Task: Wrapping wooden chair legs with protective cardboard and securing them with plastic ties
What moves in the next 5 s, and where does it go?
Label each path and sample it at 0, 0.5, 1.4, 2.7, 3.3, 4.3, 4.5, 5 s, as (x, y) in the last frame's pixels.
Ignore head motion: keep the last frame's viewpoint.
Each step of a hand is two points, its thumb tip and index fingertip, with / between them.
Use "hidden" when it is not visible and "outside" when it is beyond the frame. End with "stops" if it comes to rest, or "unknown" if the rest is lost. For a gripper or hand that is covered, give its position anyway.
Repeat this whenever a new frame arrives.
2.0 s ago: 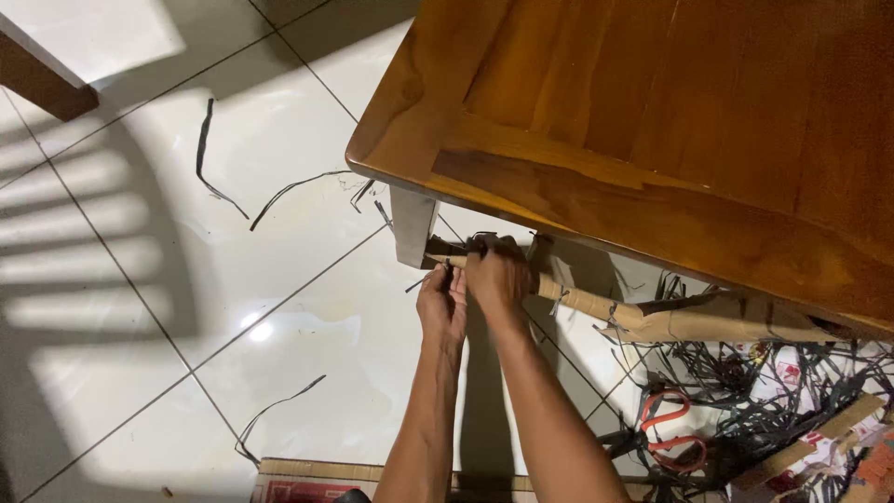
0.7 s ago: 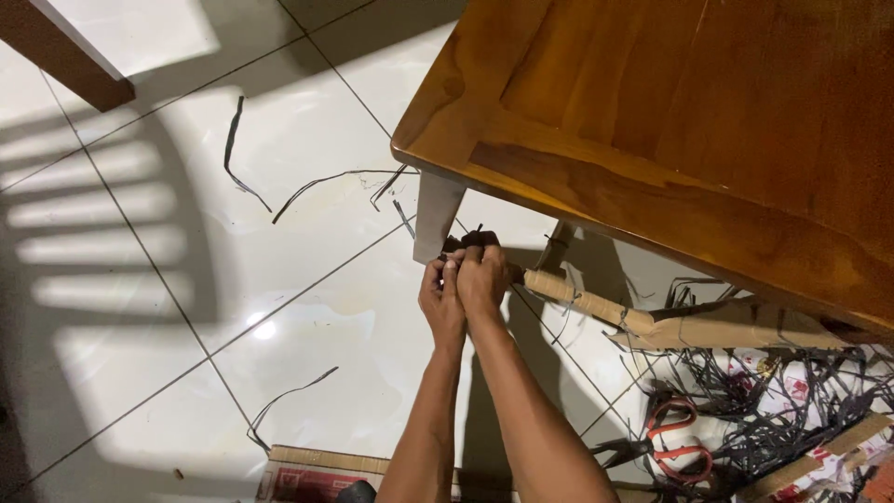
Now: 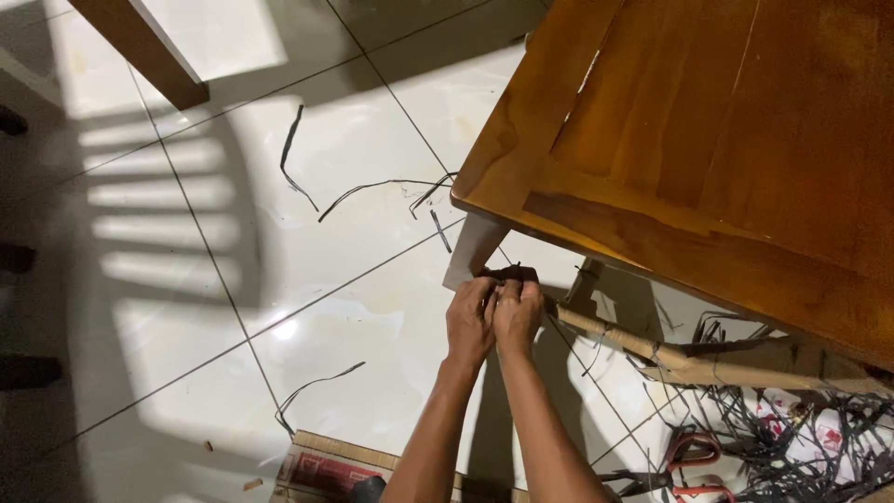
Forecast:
left hand: (496, 290)/(497, 294) (496, 283)/(498, 289) (503, 282)/(500, 286) (476, 290)/(476, 295) (486, 290)/(485, 290) stops
right hand: (517, 280)/(507, 280) (515, 279)/(505, 285) (508, 293)/(510, 291) (492, 305)/(486, 294) (491, 297)/(487, 293) (491, 308)/(487, 299) (493, 302)/(495, 296) (494, 296)/(492, 292)

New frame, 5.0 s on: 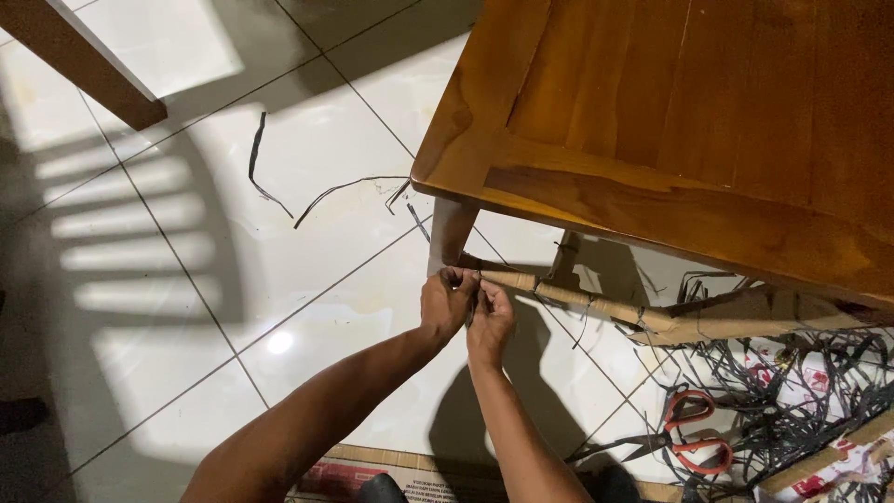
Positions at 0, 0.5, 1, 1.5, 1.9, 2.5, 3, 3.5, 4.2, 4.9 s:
left hand: (476, 276)/(477, 281) (465, 283)/(472, 281) (461, 272)/(461, 287) (477, 296)/(484, 285) (496, 285)/(501, 280) (500, 269)/(504, 260) (501, 274)/(498, 276) (471, 287)/(482, 275) (485, 279)/(479, 282) (471, 272)/(483, 270)
right hand: (481, 286)/(479, 282) (477, 286)/(476, 284) (481, 286)/(478, 283) (488, 293)/(481, 281) (492, 312)/(495, 303) (502, 302)/(495, 297) (496, 299)/(483, 292) (485, 290)/(491, 286) (483, 288)/(488, 279) (491, 292)/(488, 276)

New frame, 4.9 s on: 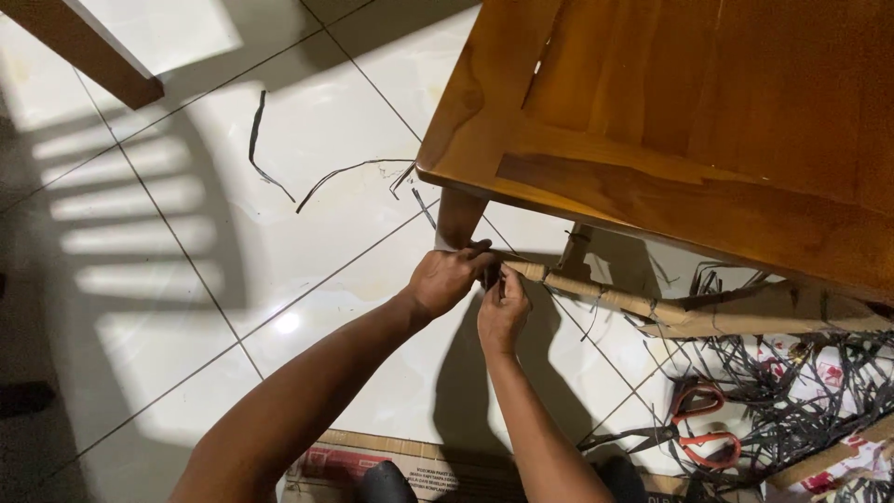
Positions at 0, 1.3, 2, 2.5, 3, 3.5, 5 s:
black plastic tie: (496, 268) (493, 267) (475, 269) (479, 269) stops
left hand: (478, 261)/(490, 259) (477, 263)/(481, 258) (469, 274)/(468, 270) (476, 267)/(481, 268) (476, 266)/(478, 267) (477, 266)/(474, 269) (485, 268)/(487, 277)
right hand: (498, 281)/(494, 265) (495, 277)/(495, 264) (487, 273)/(484, 268) (486, 271)/(484, 267) (485, 276)/(482, 268) (492, 279)/(490, 273) (493, 289)/(489, 284)

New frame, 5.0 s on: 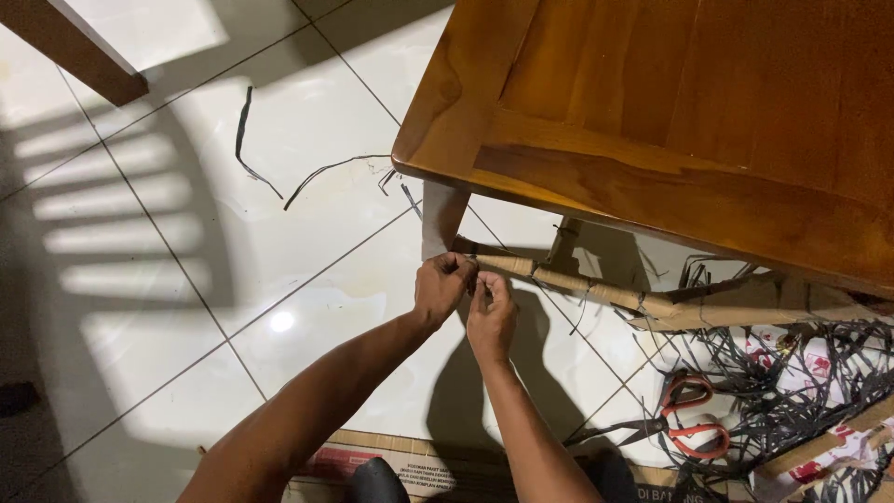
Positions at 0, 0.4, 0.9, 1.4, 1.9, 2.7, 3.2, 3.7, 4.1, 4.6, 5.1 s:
folded brown cardboard strip with red and white printed inside: (838, 444) (838, 444) (838, 444) (838, 444) (838, 444) (838, 444) (838, 444) (838, 444) (838, 444) (849, 446) outside
left hand: (473, 264)/(476, 273) (472, 263)/(475, 272) (472, 264)/(475, 272) (470, 267)/(474, 275) (473, 265)/(474, 273) (506, 333)/(490, 340) (641, 414)/(634, 413) (659, 424)/(648, 420) (665, 438)/(648, 433) (657, 430)/(642, 425) (749, 431)/(716, 404)
right hand: (483, 286)/(478, 280) (483, 294)/(477, 282) (471, 304)/(478, 283) (472, 290)/(474, 278) (469, 306)/(463, 302) (517, 329)/(509, 341) (656, 420)/(638, 423) (674, 431)/(660, 427) (697, 447)/(695, 436) (746, 464)/(749, 458) (795, 492)/outside

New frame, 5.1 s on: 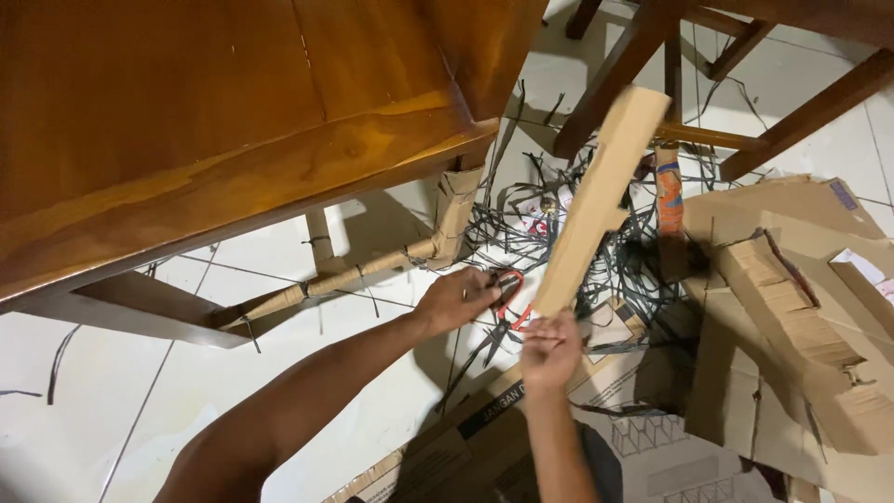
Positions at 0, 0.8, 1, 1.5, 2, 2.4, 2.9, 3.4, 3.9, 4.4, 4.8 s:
folded brown cardboard strip with red and white printed inside: (598, 204) (471, 299) (441, 296) (322, 333) (174, 362) (151, 319) (160, 303) (140, 311) (144, 318) (164, 302) (133, 308)
left hand: (498, 296)/(485, 290) (472, 331)/(458, 320) (423, 338)/(413, 292) (313, 374)/(287, 341) (170, 387)/(131, 371) (131, 358)/(65, 302) (190, 328)/(146, 300) (175, 331)/(166, 303) (192, 332)/(175, 296) (204, 312)/(150, 301) (173, 307)/(145, 298)
right hand: (567, 310)/(563, 331) (488, 308)/(485, 296) (445, 313)/(456, 280) (330, 349)/(346, 318) (185, 374)/(209, 345) (175, 327)/(208, 327) (121, 327)/(185, 315) (77, 350)/(105, 360) (90, 325)/(88, 309) (140, 342)/(147, 330) (40, 350)/(84, 333)

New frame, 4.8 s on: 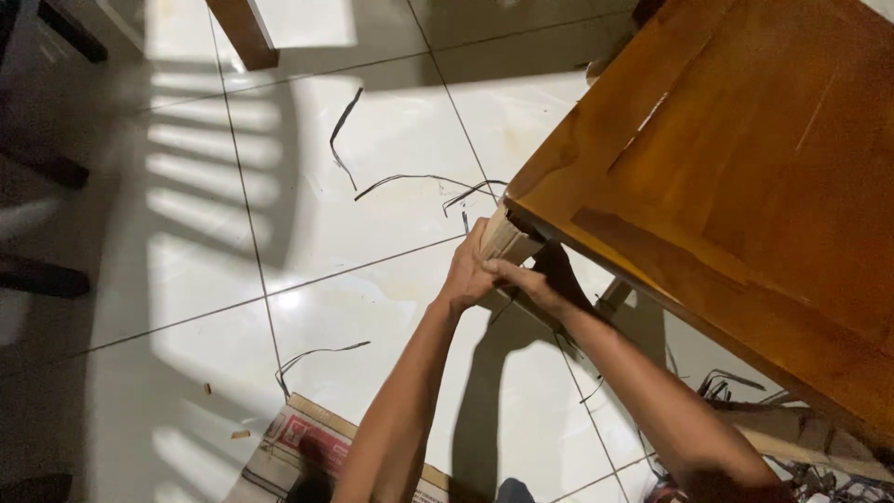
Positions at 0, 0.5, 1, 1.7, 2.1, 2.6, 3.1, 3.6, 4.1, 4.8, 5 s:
folded brown cardboard strip with red and white printed inside: (504, 245) (509, 247) (510, 249) (510, 246) (510, 247) (512, 248) (521, 248) (513, 247) (511, 255) (517, 272) (517, 272)
left hand: (513, 263)/(500, 236) (519, 283)/(498, 225) (509, 281)/(498, 229) (518, 287)/(503, 240) (521, 281)/(511, 228) (515, 270)/(507, 233) (504, 278)/(499, 221) (496, 292)/(469, 220) (463, 279)/(480, 223) (443, 230)/(449, 212) (450, 235)/(451, 216)
right hand: (484, 240)/(493, 244) (475, 249)/(481, 242) (494, 244)/(492, 251) (486, 256)/(496, 223) (488, 253)/(506, 211) (493, 251)/(507, 235) (507, 294)/(479, 252) (497, 295)/(541, 275) (452, 366)/(459, 369) (436, 271)/(456, 245) (435, 270)/(453, 243)

